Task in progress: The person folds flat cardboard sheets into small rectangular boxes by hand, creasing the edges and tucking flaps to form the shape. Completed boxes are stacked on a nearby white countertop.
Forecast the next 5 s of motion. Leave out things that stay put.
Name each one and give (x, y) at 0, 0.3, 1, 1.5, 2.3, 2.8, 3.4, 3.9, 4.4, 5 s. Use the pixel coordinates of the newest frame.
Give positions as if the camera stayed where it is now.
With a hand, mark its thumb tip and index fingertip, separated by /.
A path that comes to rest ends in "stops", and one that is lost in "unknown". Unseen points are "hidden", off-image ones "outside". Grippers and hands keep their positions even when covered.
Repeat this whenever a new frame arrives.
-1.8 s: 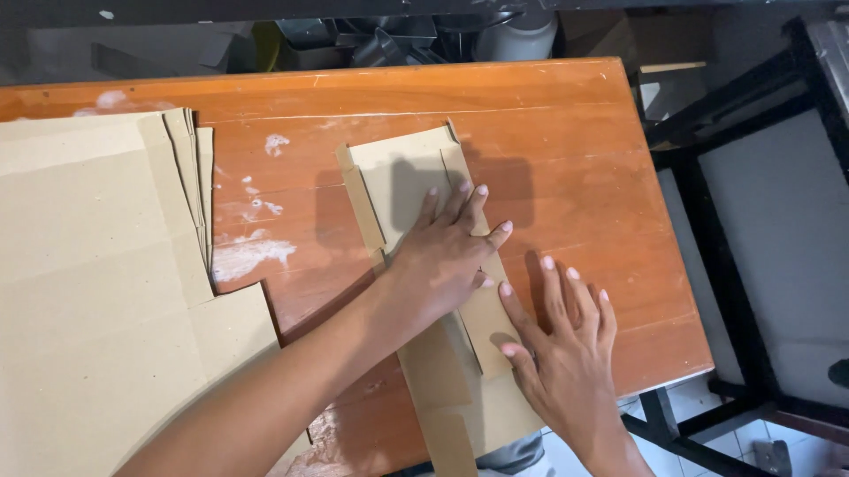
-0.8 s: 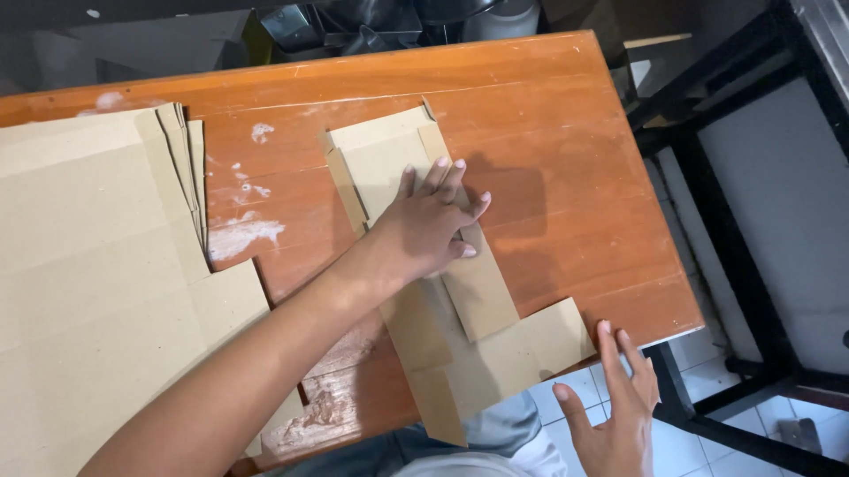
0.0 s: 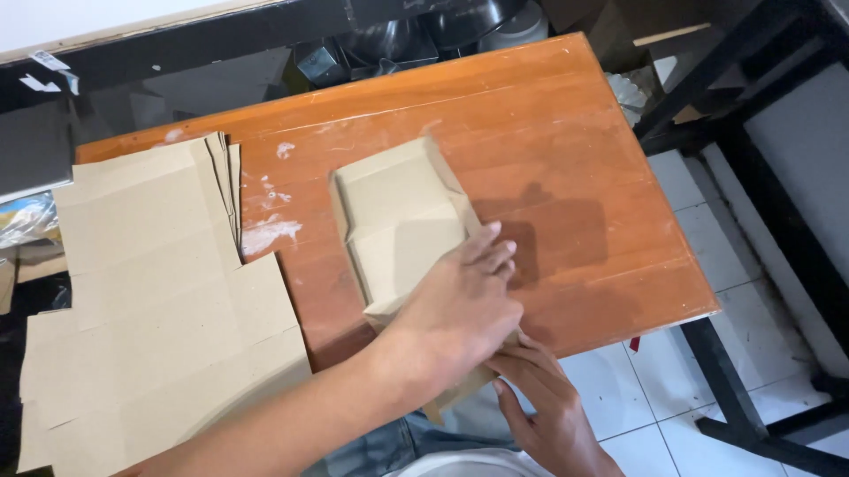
brown cardboard folding box: (424, 272) (414, 263) (413, 265) (415, 270) (440, 284) (434, 268) (430, 253) (432, 273) (409, 234) (399, 219)
left hand: (492, 319)/(486, 320) (484, 320)/(490, 261) (478, 351)/(484, 265) (476, 351)/(481, 268) (430, 424)/(419, 338) (389, 366)/(387, 375) (373, 352)/(405, 321) (339, 285)/(400, 272) (350, 338)/(378, 285) (364, 274)/(346, 281)
right hand: (500, 380)/(487, 359) (498, 380)/(487, 359) (525, 382)/(510, 328) (521, 381)/(532, 336) (548, 390)/(519, 315) (507, 357)/(511, 345) (499, 314)/(468, 293) (503, 359)/(508, 341) (485, 230)/(511, 218) (423, 272)/(397, 172)

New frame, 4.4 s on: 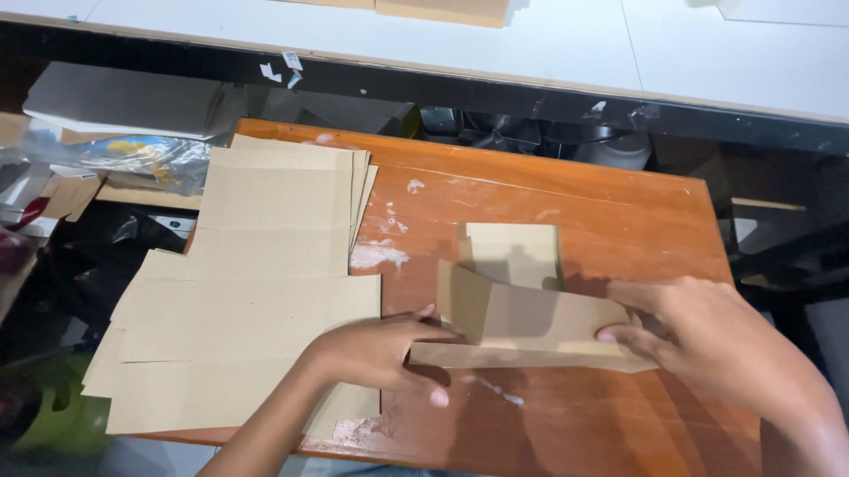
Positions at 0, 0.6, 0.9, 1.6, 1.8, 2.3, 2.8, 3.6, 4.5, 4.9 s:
brown cardboard folding box: (524, 311) (505, 290) (513, 295) (515, 342) (515, 335) (532, 347) (548, 382) (541, 374) (545, 348) (559, 360)
left hand: (449, 392)/(469, 344) (457, 329)/(437, 328) (458, 328)/(442, 315) (421, 284)/(411, 282) (449, 239)/(410, 209) (453, 264)/(469, 226) (441, 356)/(512, 358) (486, 242)/(513, 225) (483, 239)/(498, 208) (472, 456)/(513, 424)
right hand: (598, 335)/(626, 334) (502, 345)/(520, 248) (496, 349)/(507, 240) (551, 371)/(546, 351) (487, 251)/(511, 184) (571, 268)/(586, 198) (590, 337)/(563, 332) (583, 254)/(582, 227) (566, 234)/(566, 202) (655, 335)/(661, 305)

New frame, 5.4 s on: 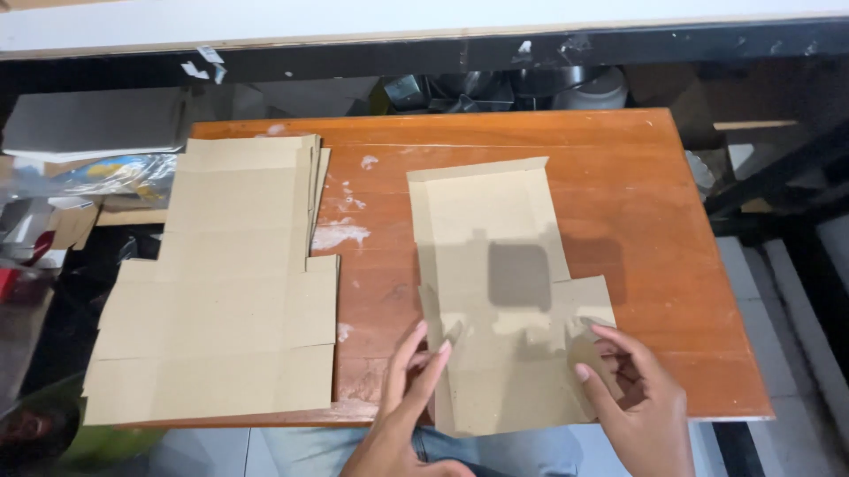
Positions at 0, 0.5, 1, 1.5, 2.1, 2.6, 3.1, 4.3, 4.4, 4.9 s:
brown cardboard folding box: (501, 305) (478, 282) (465, 262) (469, 266) (488, 299) (485, 304) (497, 310) (506, 312) (505, 314) (499, 306)
left hand: (472, 470)/(448, 351) (443, 345)/(442, 319) (421, 309)/(406, 251) (419, 296)/(400, 246) (415, 304)/(416, 280) (415, 289)/(417, 254) (448, 374)/(412, 267) (439, 330)/(422, 284) (456, 343)/(425, 280) (459, 341)/(426, 264)
right hand: (584, 368)/(594, 331) (591, 296)/(603, 247) (549, 252)/(533, 231) (551, 303)/(535, 236) (535, 267)/(548, 232) (542, 294)/(545, 251) (557, 301)/(549, 261) (592, 301)/(613, 314) (586, 313)/(618, 304) (569, 316)/(591, 247)

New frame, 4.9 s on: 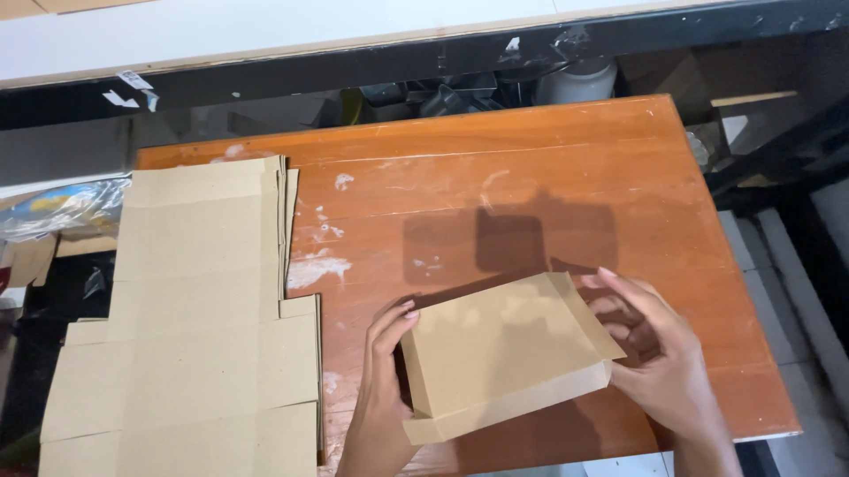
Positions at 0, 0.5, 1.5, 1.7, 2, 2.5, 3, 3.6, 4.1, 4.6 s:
brown cardboard folding box: (504, 351) (488, 374) (479, 365) (475, 364) (488, 370) (482, 361) (464, 367) (489, 370) (475, 362) (490, 365)
left hand: (462, 396)/(417, 312) (401, 368)/(364, 311) (357, 314)/(378, 280) (368, 306)/(375, 265) (378, 296)/(351, 270) (382, 317)/(358, 270) (366, 379)/(358, 333) (404, 452)/(429, 378) (378, 452)/(409, 355) (446, 470)/(380, 339)
right hand: (582, 354)/(602, 275) (568, 311)/(581, 266) (545, 225)/(540, 195) (555, 247)/(532, 183) (567, 268)/(554, 182) (560, 422)/(592, 303) (556, 348)/(549, 287) (550, 344)/(554, 288) (546, 338)/(537, 301) (535, 342)/(524, 305)

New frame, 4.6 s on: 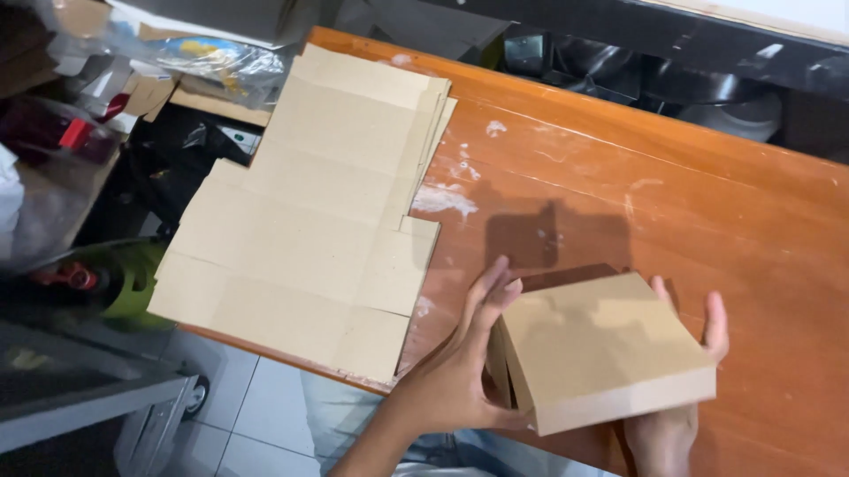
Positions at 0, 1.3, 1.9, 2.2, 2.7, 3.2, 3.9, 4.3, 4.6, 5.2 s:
brown cardboard folding box: (600, 351) (580, 333) (607, 342) (599, 338) (586, 335) (578, 331) (581, 334) (585, 331) (582, 335) (576, 332)
left hand: (541, 424)/(521, 282) (473, 310)/(521, 271) (517, 457)/(504, 263) (533, 394)/(503, 259) (527, 397)/(503, 265) (524, 380)/(494, 267) (523, 379)/(492, 271) (489, 355)/(501, 280) (484, 364)/(500, 298) (510, 398)/(508, 316)

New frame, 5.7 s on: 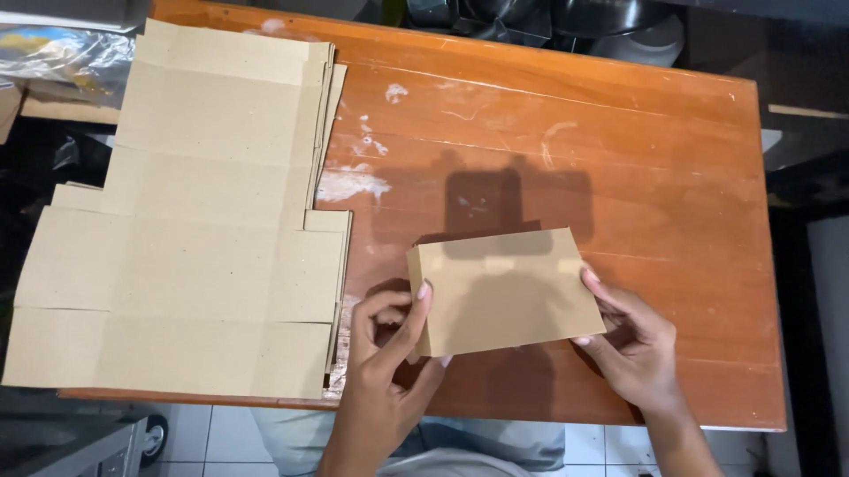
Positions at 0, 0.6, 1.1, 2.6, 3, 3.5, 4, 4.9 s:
brown cardboard folding box: (504, 291) (498, 289) (500, 288) (514, 298) (514, 296) outside hidden hidden
left hand: (440, 352)/(430, 292) (446, 349)/(420, 294) (445, 348)/(424, 295) (503, 397)/(455, 225) (495, 382)/(460, 243) (240, 414)/(199, 359) outside unknown
right hand: (577, 335)/(595, 277) (569, 319)/(579, 325) (556, 321)/(573, 323) (563, 366)/(537, 202) (545, 348)/(515, 246) unknown

